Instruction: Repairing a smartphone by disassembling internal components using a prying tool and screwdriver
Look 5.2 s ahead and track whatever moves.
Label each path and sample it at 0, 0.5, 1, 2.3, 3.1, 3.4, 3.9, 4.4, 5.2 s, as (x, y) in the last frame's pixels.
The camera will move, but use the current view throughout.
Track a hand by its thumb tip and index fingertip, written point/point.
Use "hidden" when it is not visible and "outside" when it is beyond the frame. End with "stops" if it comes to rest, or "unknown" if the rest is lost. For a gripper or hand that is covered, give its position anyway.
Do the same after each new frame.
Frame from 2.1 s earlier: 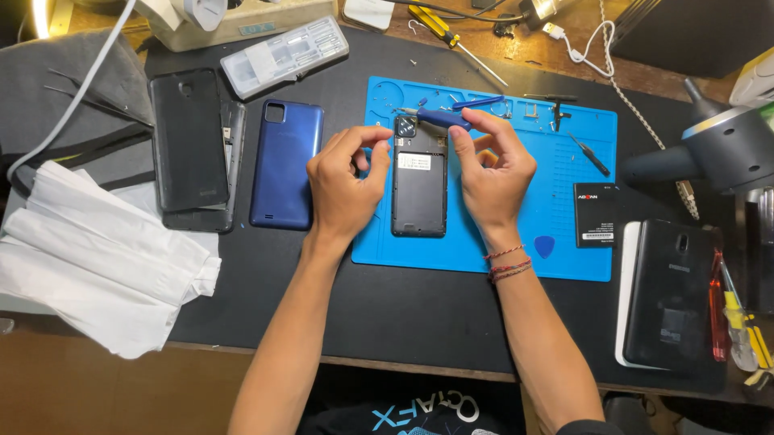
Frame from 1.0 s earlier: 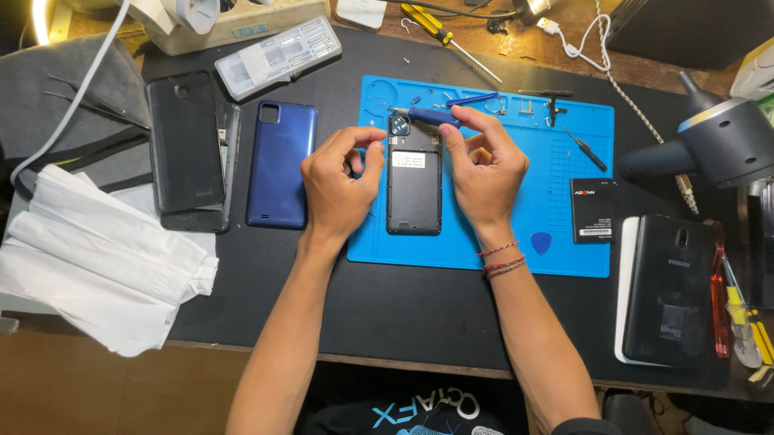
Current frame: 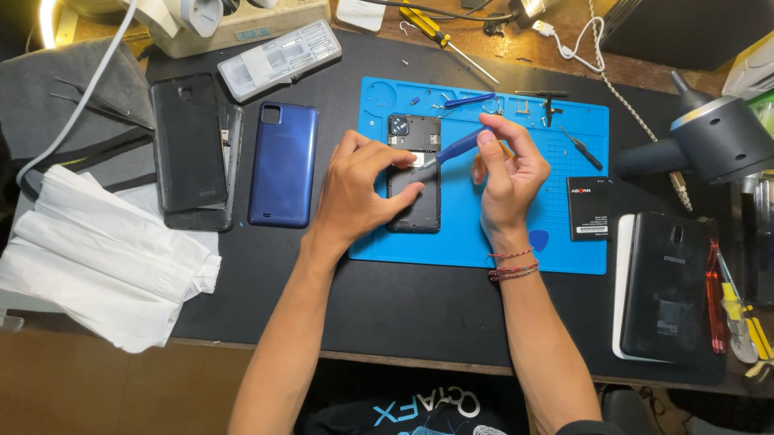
left hand: (417, 182)/(413, 162) (415, 171)/(414, 171) (421, 175)/(415, 172) (421, 173)/(417, 172) (422, 169)/(415, 169) stops

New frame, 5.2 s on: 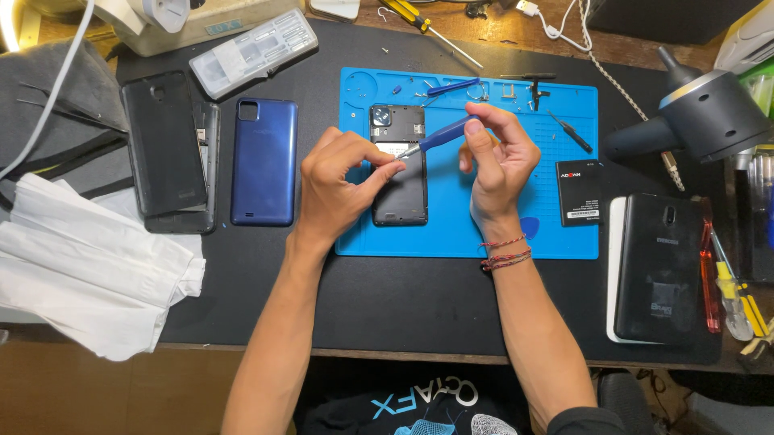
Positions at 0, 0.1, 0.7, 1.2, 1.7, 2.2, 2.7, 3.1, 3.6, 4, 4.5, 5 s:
blue-handled precision screwdriver: (439, 137) (439, 136) (438, 137) (439, 137) (438, 139) (437, 137) (438, 136) (440, 133) (453, 122) (459, 118) (453, 122) (447, 129)
left hand: (404, 159)/(395, 160) (405, 159)/(395, 160) (403, 157)/(392, 158) (402, 156)/(392, 160) (402, 157)/(393, 160) (402, 157)/(393, 160) (405, 159)/(395, 157) (397, 153)/(395, 155) (393, 150)/(390, 152) stops
right hand: (471, 122)/(473, 107) (471, 121)/(473, 107) (471, 121)/(472, 104) (471, 122)/(473, 105) (471, 122)/(473, 106) (468, 122)/(470, 104) (469, 121)/(472, 103) (471, 119)/(473, 101) (490, 113)/(488, 97) (497, 110)/(496, 94) (489, 113)/(489, 96) (482, 118)/(483, 102)

